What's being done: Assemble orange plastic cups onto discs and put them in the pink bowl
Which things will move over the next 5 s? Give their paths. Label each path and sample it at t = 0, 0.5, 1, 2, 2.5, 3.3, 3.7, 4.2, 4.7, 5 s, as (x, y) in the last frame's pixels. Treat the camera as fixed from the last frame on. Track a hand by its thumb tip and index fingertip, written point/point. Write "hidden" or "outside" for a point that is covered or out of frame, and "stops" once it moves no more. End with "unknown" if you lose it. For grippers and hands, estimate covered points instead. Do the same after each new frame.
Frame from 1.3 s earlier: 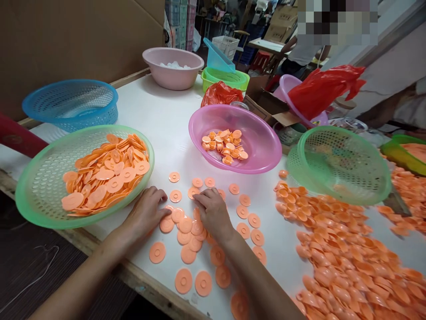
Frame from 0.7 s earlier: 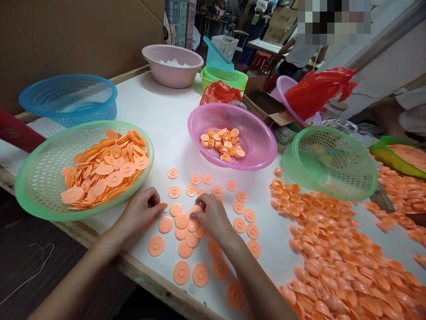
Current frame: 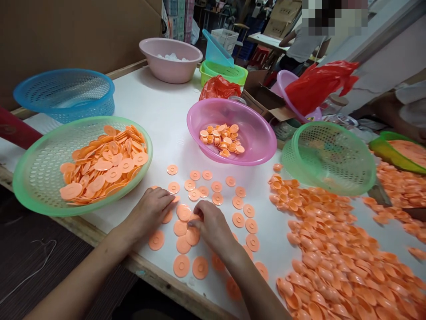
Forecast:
left hand: (173, 202)/(176, 203) (163, 216)/(166, 212) (158, 223)/(159, 228) (177, 240)/(176, 241) (180, 246)/(177, 251) (192, 230)/(201, 224) (211, 227)/(219, 214) (246, 260)/(257, 263) (244, 228)/(251, 231) (245, 201)/(250, 197)
right hand: (195, 218)/(196, 217) (183, 216)/(179, 214) (186, 204)/(182, 209) (206, 226)/(203, 228) (202, 233)/(195, 234) (273, 271)/(262, 263) (326, 294)/(312, 285) (298, 281)/(292, 274) (306, 280)/(282, 260) (295, 266)/(286, 268)

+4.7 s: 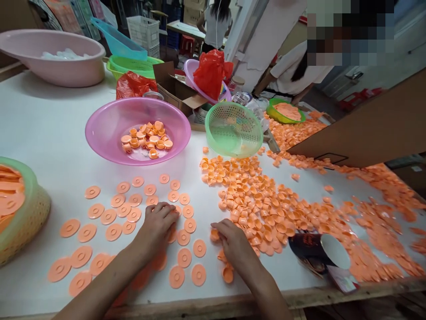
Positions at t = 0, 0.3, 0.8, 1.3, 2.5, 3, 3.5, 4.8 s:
orange plastic disc: (175, 184) (175, 184) (175, 184) (175, 184) (175, 184) (179, 185) (182, 196) (138, 140)
small orange plastic cup: (215, 235) (211, 235) (184, 192) (177, 184) (176, 182) (179, 182) (183, 193) (139, 137)
left hand: (172, 220)/(180, 220) (171, 195)/(177, 189) (165, 190)/(169, 188) (165, 203)/(167, 204) (173, 184)/(172, 183) (180, 181)/(180, 182) (177, 197)/(178, 198) (151, 148)/(147, 141)
right hand: (225, 236)/(210, 230) (217, 230)/(211, 235) (187, 188)/(188, 190) (179, 184)/(178, 186) (180, 181)/(178, 185) (206, 160)/(201, 158) (194, 194)/(190, 190) (202, 203)/(205, 205)

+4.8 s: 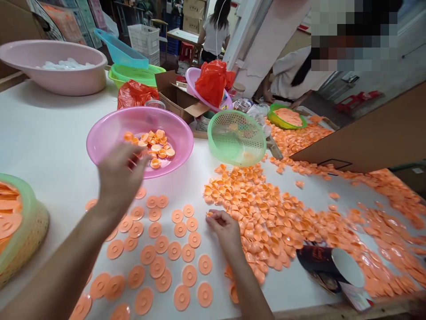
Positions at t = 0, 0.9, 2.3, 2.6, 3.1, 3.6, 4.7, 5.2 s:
orange plastic disc: (188, 211) (191, 208) (192, 206) (196, 205) (128, 127) hidden hidden hidden
small orange plastic cup: (210, 214) (208, 210) (194, 205) (196, 203) (128, 126) hidden hidden hidden
orange plastic disc: (192, 224) (192, 224) (192, 224) (192, 224) (192, 224) (189, 223) (126, 132) hidden
small orange plastic cup: hidden hidden hidden hidden (200, 212) (193, 222) (127, 133) hidden
orange plastic disc: (177, 216) (177, 216) (177, 216) (177, 216) (177, 216) (177, 216) (177, 216) (189, 209)
left hand: (155, 162)/(151, 155) (187, 210)/(188, 212) (188, 206)/(189, 210) (187, 197)/(188, 204) (178, 211)/(182, 211) (189, 223)/(189, 226) (169, 198)/(172, 197) (185, 214)/(189, 212)
right hand: (207, 216)/(210, 217) (209, 209)/(212, 217) (196, 206)/(196, 210) (201, 197)/(197, 201) (203, 209)/(202, 212) (198, 220)/(198, 225) (206, 209)/(202, 202) (203, 206)/(201, 205)

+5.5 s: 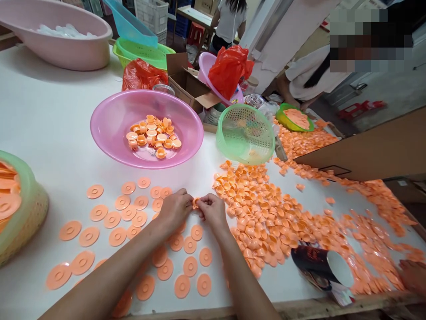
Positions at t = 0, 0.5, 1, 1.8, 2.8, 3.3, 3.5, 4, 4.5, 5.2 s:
orange plastic disc: (194, 204) (199, 203) (206, 197) (173, 115) stops
small orange plastic cup: (197, 204) (200, 202) (205, 197) (173, 116) stops
orange plastic disc: (166, 193) (166, 193) (166, 193) (171, 192) (194, 204) (177, 153) (122, 113) hidden hidden hidden
small orange plastic cup: hidden hidden hidden (212, 197) (196, 203) (178, 152) (121, 112) hidden hidden hidden
orange plastic disc: hidden hidden hidden hidden hidden (157, 194) (157, 194) (193, 199) (189, 200) (195, 182)
small orange plastic cup: hidden hidden hidden hidden hidden (216, 182) (216, 187) (197, 199) (191, 200) (195, 182)
left hand: (191, 203)/(193, 205) (193, 202)/(196, 207) (200, 201)/(203, 203) (171, 197)/(172, 199) (189, 204)/(192, 207) (172, 155)/(175, 155) (148, 150)/(146, 151) (187, 200)/(190, 205) (189, 200)/(191, 199) (185, 176)/(188, 183)
right hand: (198, 199)/(202, 202) (203, 200)/(205, 202) (204, 199)/(205, 203) (216, 194)/(214, 197) (197, 203)/(197, 208) (218, 184)/(214, 179) (217, 185)/(212, 185) (199, 196)/(199, 198) (195, 199)/(194, 202) (215, 178)/(210, 175)

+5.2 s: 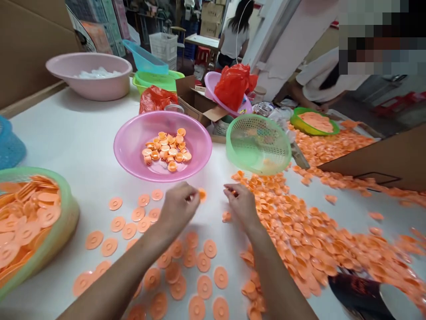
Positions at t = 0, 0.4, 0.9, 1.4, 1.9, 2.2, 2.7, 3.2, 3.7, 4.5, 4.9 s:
orange plastic disc: (157, 196) (156, 195) (202, 212) (205, 213) (202, 210) (160, 134) hidden hidden hidden hidden hidden
small orange plastic cup: hidden (228, 199) (208, 213) (206, 211) (205, 210) (161, 132) hidden hidden hidden hidden hidden
orange plastic disc: hidden hidden hidden hidden hidden (169, 227) (194, 219) (194, 221) (196, 217) hidden hidden
small orange plastic cup: hidden hidden hidden hidden hidden (217, 219) (203, 221) (197, 219) (198, 215) hidden hidden
orange plastic disc: (210, 248) (210, 248) (210, 248) (210, 248) (210, 248) (210, 248) (210, 248) (210, 248) (209, 248) (209, 248) (213, 230)
small orange plastic cup: hidden hidden hidden hidden hidden hidden hidden hidden hidden (226, 247) (228, 238)
left hand: (192, 189)/(195, 195) (154, 193)/(155, 199) (200, 217)/(203, 212) (201, 210)/(203, 212) (203, 214)/(204, 217) (167, 146)/(163, 141) (187, 216)/(186, 221) (192, 221)/(196, 225) (194, 220)/(197, 224) (205, 244)/(209, 246) (208, 235)/(211, 232)
right hand: (224, 190)/(219, 186) (231, 197)/(223, 194) (212, 209)/(210, 212) (209, 209)/(207, 213) (208, 210)/(203, 212) (237, 214)/(228, 205) (207, 219)/(207, 221) (202, 218)/(201, 221) (200, 218)/(198, 223) (227, 245)/(226, 245) (228, 238)/(229, 230)

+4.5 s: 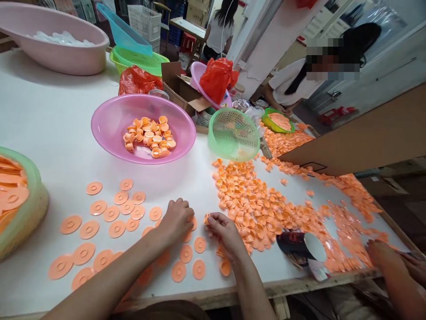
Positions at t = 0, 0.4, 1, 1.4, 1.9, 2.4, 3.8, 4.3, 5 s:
orange plastic disc: (192, 223) (196, 208) (194, 207) (195, 204) (153, 137) hidden hidden hidden hidden
small orange plastic cup: (207, 219) (209, 212) (196, 207) (197, 203) (154, 135) hidden hidden hidden hidden
orange plastic disc: (175, 217) (175, 217) (175, 217) (175, 217) (175, 217) (189, 209) (149, 128) hidden hidden
small orange plastic cup: hidden hidden hidden hidden (220, 204) (212, 208) (150, 126) hidden hidden
orange plastic disc: (155, 213) (155, 213) (155, 213) (155, 213) (155, 213) (155, 213) (155, 213) (185, 205) (187, 206)
small orange plastic cup: hidden hidden hidden hidden hidden hidden hidden (205, 206) (189, 205)
left hand: (189, 219)/(193, 221) (192, 212)/(195, 210) (194, 207)/(195, 208) (193, 205)/(197, 205) (162, 148)/(157, 134) (186, 209)/(189, 211) (154, 139)/(153, 134) (181, 205)/(182, 205) (190, 209)/(187, 205)
right hand: (208, 217)/(208, 218) (209, 212)/(210, 207) (198, 206)/(199, 207) (197, 205)/(197, 207) (223, 205)/(219, 200) (211, 203)/(206, 202) (216, 197)/(215, 196) (205, 201)/(203, 199) (190, 204)/(191, 206)

